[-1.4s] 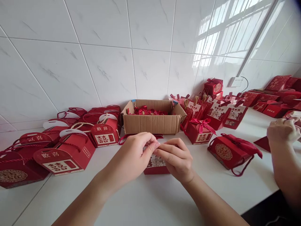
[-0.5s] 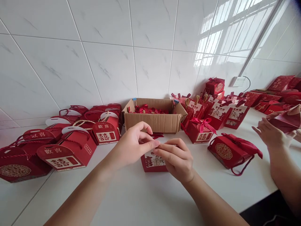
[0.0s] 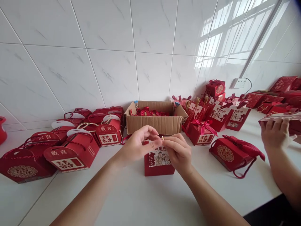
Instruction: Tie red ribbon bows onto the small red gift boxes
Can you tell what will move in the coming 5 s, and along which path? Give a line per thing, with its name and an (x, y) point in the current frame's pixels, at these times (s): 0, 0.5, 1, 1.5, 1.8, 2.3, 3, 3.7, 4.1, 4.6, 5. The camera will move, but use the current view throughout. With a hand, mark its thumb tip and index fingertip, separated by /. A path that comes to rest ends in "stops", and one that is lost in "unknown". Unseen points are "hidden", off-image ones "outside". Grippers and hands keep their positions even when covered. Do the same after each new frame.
red gift box with couple illustration: (159, 159) (161, 160) (159, 161) (158, 161) (158, 161) (163, 159) (156, 148) (120, 152) (131, 145) (145, 142) (146, 142)
short dark red ribbon loop: hidden hidden hidden hidden hidden hidden hidden (77, 165) (106, 154) (118, 148) (118, 147)
left hand: (163, 143)/(158, 138) (163, 143)/(157, 140) (163, 144)/(156, 141) (161, 147)/(156, 142) (162, 147)/(156, 143) (169, 152)/(155, 134) (140, 136)/(136, 140) (85, 132)/(80, 132) (116, 144)/(122, 140) (130, 141)/(134, 136) (129, 140)/(134, 134)
right hand: (167, 143)/(159, 143) (169, 140)/(167, 138) (166, 146)/(164, 145) (164, 145)/(163, 145) (165, 145)/(165, 145) (166, 142)/(174, 144) (157, 129)/(167, 132) (123, 163)/(137, 159) (129, 156)/(145, 154) (139, 151)/(153, 148) (140, 149)/(153, 146)

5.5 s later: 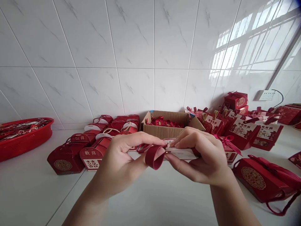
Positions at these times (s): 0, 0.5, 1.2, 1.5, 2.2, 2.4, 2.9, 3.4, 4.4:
red gift box with couple illustration: (175, 152) (173, 147) (172, 149) (168, 139) (167, 140) (165, 139) (162, 139) (162, 137) (169, 150)
short dark red ribbon loop: (154, 157) (152, 152) (158, 154) (161, 163) (158, 167) (160, 168) (156, 161) (156, 166) (157, 149)
left hand: (160, 152)/(167, 146) (161, 145)/(165, 145) (160, 146)/(165, 151) (157, 160)/(171, 150) (154, 153)/(162, 143) (153, 151)/(163, 149) (154, 151)/(160, 142) (154, 151)/(164, 155) (155, 141)/(159, 143)
right hand: (168, 156)/(181, 158) (168, 154)/(179, 158) (162, 156)/(173, 159) (168, 152)/(177, 158) (167, 157)/(170, 146) (168, 158)/(162, 146) (165, 155)/(163, 156) (168, 155)/(164, 155) (164, 143)/(164, 144)

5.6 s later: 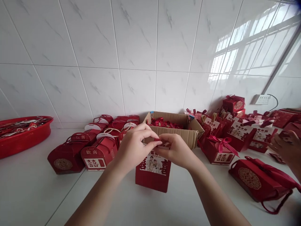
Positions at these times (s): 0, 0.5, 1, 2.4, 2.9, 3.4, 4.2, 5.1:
red gift box with couple illustration: (154, 168) (168, 155) (246, 127) (246, 139) stops
red gable gift box with rope handles: (99, 154) (99, 154) (99, 154) (101, 156) (109, 157) (144, 174) (151, 174) (162, 175)
long red satin ribbon: hidden hidden (157, 150) (157, 150) (157, 150) (157, 150) (162, 150) (232, 128)
left hand: (159, 141)/(159, 141) (159, 138)/(158, 129) (146, 133)/(147, 132) (115, 139)/(108, 138) (116, 152)/(118, 140) (154, 157)/(156, 153) (147, 167)/(140, 167) (157, 169)/(156, 169)
right hand: (156, 149)/(157, 151) (173, 141)/(169, 140) (265, 113)/(266, 113) (172, 165)/(168, 158) (173, 167)/(168, 159) (173, 167)/(169, 159) (166, 157)/(165, 156) (286, 110)/outside

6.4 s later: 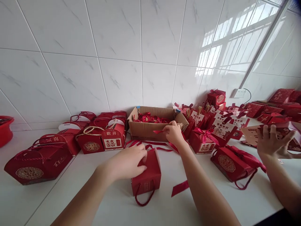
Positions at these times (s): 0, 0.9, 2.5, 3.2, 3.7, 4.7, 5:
long red satin ribbon: (173, 146) (180, 190) (183, 175) stops
left hand: (144, 167)/(141, 167) (144, 167)/(142, 165) (138, 165)/(140, 160) (139, 166)/(139, 162) stops
right hand: (166, 132)/(163, 131) (157, 143)/(155, 143) (171, 158)/(168, 156) (167, 157)/(166, 156) (169, 157)/(167, 155) (168, 157)/(168, 158) (167, 154)/(170, 155)

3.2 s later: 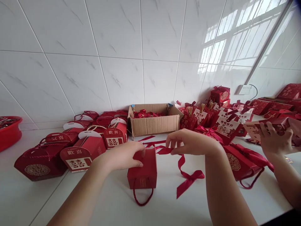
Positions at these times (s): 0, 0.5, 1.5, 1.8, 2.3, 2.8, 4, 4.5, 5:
long red satin ribbon: (184, 173) (185, 172) (184, 173) (184, 173) (182, 171) (177, 170) (168, 160) (164, 160) (166, 156)
left hand: (140, 164)/(141, 160) (141, 164)/(142, 159) (142, 165)/(141, 161) (142, 164)/(141, 161) (142, 165)/(141, 161) (145, 165)/(146, 154) (136, 132)/(132, 141) (135, 163)/(130, 163) (137, 158)/(127, 163)
right hand: (168, 154)/(168, 154) (171, 155)/(169, 153) (169, 155)/(169, 155) (169, 152)/(172, 153) (169, 155)/(167, 152) (163, 157)/(163, 153) (143, 145)/(154, 151) (179, 124)/(177, 127) (286, 109)/(270, 111)

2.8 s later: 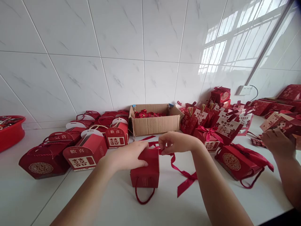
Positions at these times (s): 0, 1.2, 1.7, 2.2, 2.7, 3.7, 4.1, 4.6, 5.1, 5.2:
long red satin ribbon: (178, 168) (169, 158) (166, 158) (167, 154) (166, 163) (169, 162) stops
left hand: (147, 164)/(147, 153) (138, 130)/(134, 140) (137, 161)/(131, 162) (139, 156)/(129, 161) (143, 151)/(133, 156) unknown
right hand: (164, 155)/(164, 152) (145, 143)/(156, 149) (181, 123)/(179, 125) (281, 107)/(267, 110) (146, 142)/(156, 148) (150, 149)/(158, 151) (150, 152)/(159, 152) (149, 151)/(156, 154) (147, 149)/(156, 152) (146, 150)/(155, 153)

